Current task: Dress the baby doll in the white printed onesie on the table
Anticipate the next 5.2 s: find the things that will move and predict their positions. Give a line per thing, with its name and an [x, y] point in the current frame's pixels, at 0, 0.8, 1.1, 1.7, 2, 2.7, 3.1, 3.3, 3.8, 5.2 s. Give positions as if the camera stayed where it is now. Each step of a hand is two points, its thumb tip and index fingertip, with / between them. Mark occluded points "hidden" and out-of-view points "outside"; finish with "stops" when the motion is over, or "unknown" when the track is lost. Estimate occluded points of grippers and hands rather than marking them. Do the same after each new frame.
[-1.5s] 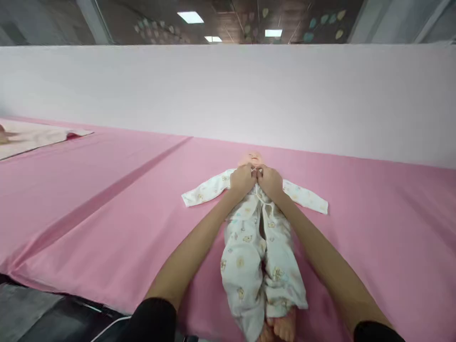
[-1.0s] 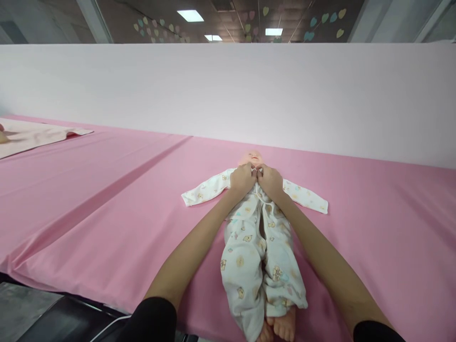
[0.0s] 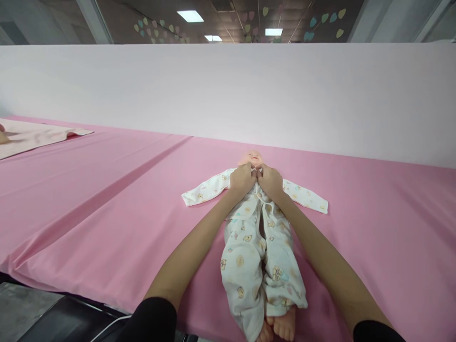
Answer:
right hand: [259, 171]/[257, 170] [259, 171]/[257, 170] [259, 171]/[257, 170] [259, 171]/[257, 170] [259, 171]/[257, 170] [258, 170]/[258, 171] [258, 171]/[258, 172] [258, 172]/[258, 173] [258, 171]/[258, 173] [258, 175]/[271, 172]

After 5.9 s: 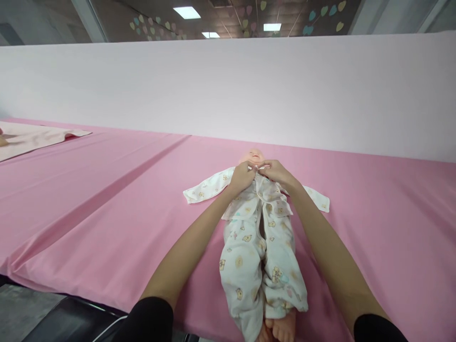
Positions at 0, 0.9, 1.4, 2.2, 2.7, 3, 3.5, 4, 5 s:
left hand: [255, 167]/[257, 169] [253, 174]/[254, 174] [257, 177]/[257, 177] [253, 184]/[253, 187] stops
right hand: [260, 173]/[256, 171] [259, 175]/[255, 174] [262, 180]/[254, 179] [259, 182]/[255, 180] [260, 182]/[256, 183] [260, 182]/[256, 182] [260, 182]/[256, 182] [260, 184]/[258, 183] [260, 184]/[260, 184]

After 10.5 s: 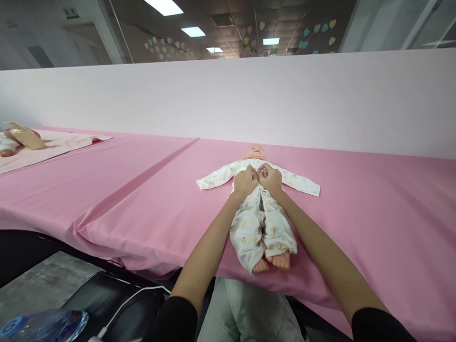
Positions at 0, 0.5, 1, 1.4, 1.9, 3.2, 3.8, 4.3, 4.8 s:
left hand: [255, 173]/[254, 173] [255, 173]/[254, 173] [254, 172]/[255, 173] [254, 173]/[255, 173] [254, 173]/[255, 174] [254, 173]/[254, 174] [258, 170]/[258, 172] [257, 179]/[255, 187] [254, 183]/[256, 187]
right hand: [261, 172]/[259, 173] [261, 172]/[259, 172] [261, 172]/[259, 173] [261, 173]/[260, 173] [261, 173]/[260, 173] [260, 172]/[260, 173] [262, 181]/[258, 175] [260, 184]/[260, 184] [259, 185]/[260, 186]

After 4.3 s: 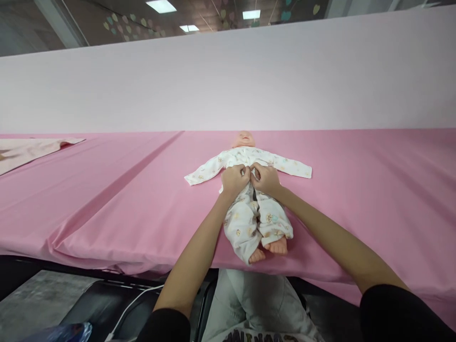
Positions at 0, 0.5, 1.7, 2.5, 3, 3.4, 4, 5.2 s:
right hand: [251, 173]/[251, 173] [249, 174]/[251, 175] [255, 175]/[251, 175] [252, 172]/[249, 171] [254, 171]/[252, 169] [256, 172]/[253, 171] [253, 172]/[254, 168] [255, 171]/[261, 167]

